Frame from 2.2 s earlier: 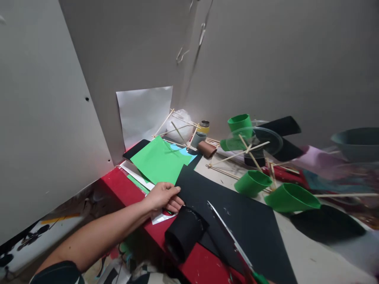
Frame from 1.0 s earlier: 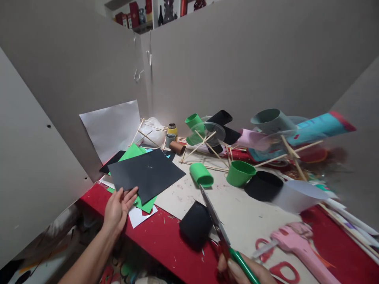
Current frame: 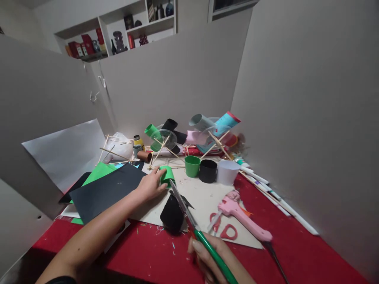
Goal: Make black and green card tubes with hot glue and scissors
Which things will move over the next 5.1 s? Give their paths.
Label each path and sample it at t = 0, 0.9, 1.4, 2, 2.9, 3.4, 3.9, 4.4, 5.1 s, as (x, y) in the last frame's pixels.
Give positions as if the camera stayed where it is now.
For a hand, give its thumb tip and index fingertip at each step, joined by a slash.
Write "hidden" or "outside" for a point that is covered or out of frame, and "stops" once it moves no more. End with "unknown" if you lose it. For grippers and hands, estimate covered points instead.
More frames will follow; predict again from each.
large green and orange scissors: (197, 233) (204, 232) (199, 237) (193, 243) (193, 235) (197, 235) (266, 231) (247, 226) (243, 231)
black card tube with base: (174, 213) (174, 213) (174, 213) (163, 216) (160, 224) (160, 213) (221, 233) (215, 230) (206, 225)
green card tube: (166, 174) (158, 172) stops
left hand: (166, 186)/(168, 172) (155, 164)/(155, 163) (156, 184)/(157, 176) (158, 212)/(158, 185) (163, 211)/(171, 201) (164, 200)/(167, 202) (169, 198)/(169, 194) (205, 264)/(203, 198) (199, 237)/(217, 213)

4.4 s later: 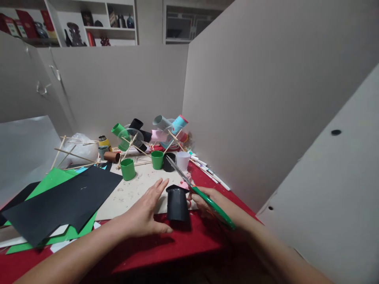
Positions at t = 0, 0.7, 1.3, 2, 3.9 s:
large green and orange scissors: (195, 191) (188, 192) (210, 174) (215, 179) hidden
black card tube with base: (177, 203) (170, 204) (133, 186) (126, 192) (133, 198)
left hand: (171, 232)/(167, 181) (167, 215)/(178, 191) (134, 186)/(138, 178) (127, 183)/(127, 188) (136, 179)/(135, 192)
right hand: (187, 195)/(191, 203) (185, 198)/(191, 207) (204, 181)/(209, 186) (207, 183)/(215, 190) unknown

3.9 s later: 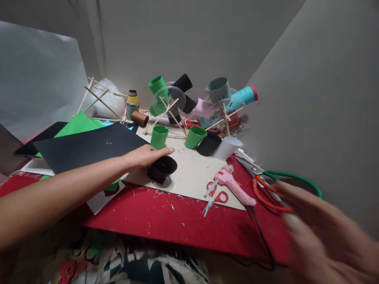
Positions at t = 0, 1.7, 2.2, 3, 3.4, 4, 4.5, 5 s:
black card tube with base: (162, 169) (165, 175) (165, 175) (164, 166) (164, 164) (164, 166) (169, 162) (191, 173)
left hand: (174, 150)/(164, 163) (151, 189)/(150, 188) (152, 188)/(151, 189) (146, 168)/(152, 167) (145, 167)/(152, 153) (167, 153)/(168, 147) (165, 152)/(170, 153) (175, 169)/(195, 163)

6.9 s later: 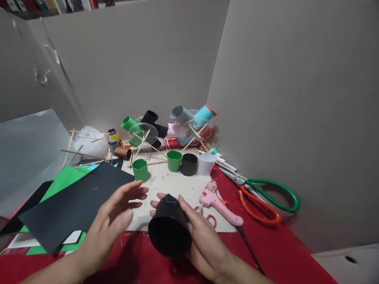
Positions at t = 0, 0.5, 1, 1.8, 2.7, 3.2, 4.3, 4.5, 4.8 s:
black card tube with base: (170, 226) (173, 247) (170, 241) (158, 234) (159, 242) (156, 241) (152, 239) (160, 232) (158, 227)
left hand: (133, 210)/(139, 185) (149, 207)/(158, 215) (153, 211)/(169, 218) (151, 205)/(166, 213) (145, 204)/(168, 208) (146, 200)/(167, 216) (144, 197)/(159, 214) (138, 194)/(161, 203) (142, 196)/(160, 204)
right hand: (177, 194)/(160, 195) (172, 203)/(158, 203) (166, 207)/(155, 205) (160, 226)/(148, 221) (176, 235)/(151, 225) (174, 237)/(144, 218) (164, 228)/(139, 221) (171, 224)/(151, 219) (172, 223)/(151, 213)

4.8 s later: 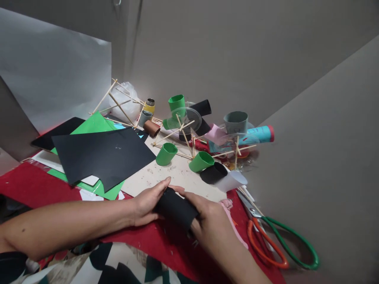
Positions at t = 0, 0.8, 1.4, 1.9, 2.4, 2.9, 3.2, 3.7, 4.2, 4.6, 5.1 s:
black card tube with base: (176, 210) (174, 214) (172, 216) (170, 218) (177, 212) (170, 217) (175, 215) (177, 212) (172, 217) (177, 205) (173, 213)
left hand: (171, 176)/(184, 191) (168, 177)/(188, 196) (171, 178)/(183, 204) (171, 178)/(184, 206) (171, 176)/(179, 198) (174, 182)/(177, 205) (172, 178)/(184, 202) (172, 179)/(181, 196) (170, 184)/(186, 199) (171, 177)/(181, 182) (173, 181)/(178, 202)
right hand: (192, 214)/(173, 195) (190, 212)/(170, 198) (189, 210)/(167, 205) (187, 210)/(165, 207) (192, 212)/(173, 191) (184, 209)/(165, 204) (189, 213)/(170, 200) (195, 217)/(174, 194) (186, 213)/(168, 201) (188, 207)/(171, 192) (186, 210)/(169, 198)

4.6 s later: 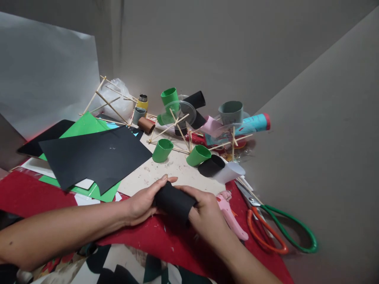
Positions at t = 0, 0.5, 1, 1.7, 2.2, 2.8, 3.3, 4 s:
black card tube with base: (175, 203) (171, 211) (175, 209) (177, 188) (175, 190) (174, 186) (172, 183) (171, 183)
pink hot glue gun: (229, 213) (229, 213) (229, 213) (229, 213) (229, 213) (229, 213) (229, 205) (247, 202)
left hand: (166, 174)/(178, 179) (170, 178)/(175, 199) (168, 178)/(184, 204) (183, 205)/(169, 165) (176, 187)/(170, 169) (171, 184)/(170, 174) (164, 174)/(170, 171) (166, 173)/(170, 171)
right hand: (185, 203)/(168, 190) (183, 207)/(166, 196) (187, 207)/(168, 192) (191, 191)/(183, 170) (217, 204)/(211, 179) (257, 227)/(249, 217) (234, 214)/(229, 203) (246, 216)/(236, 204)

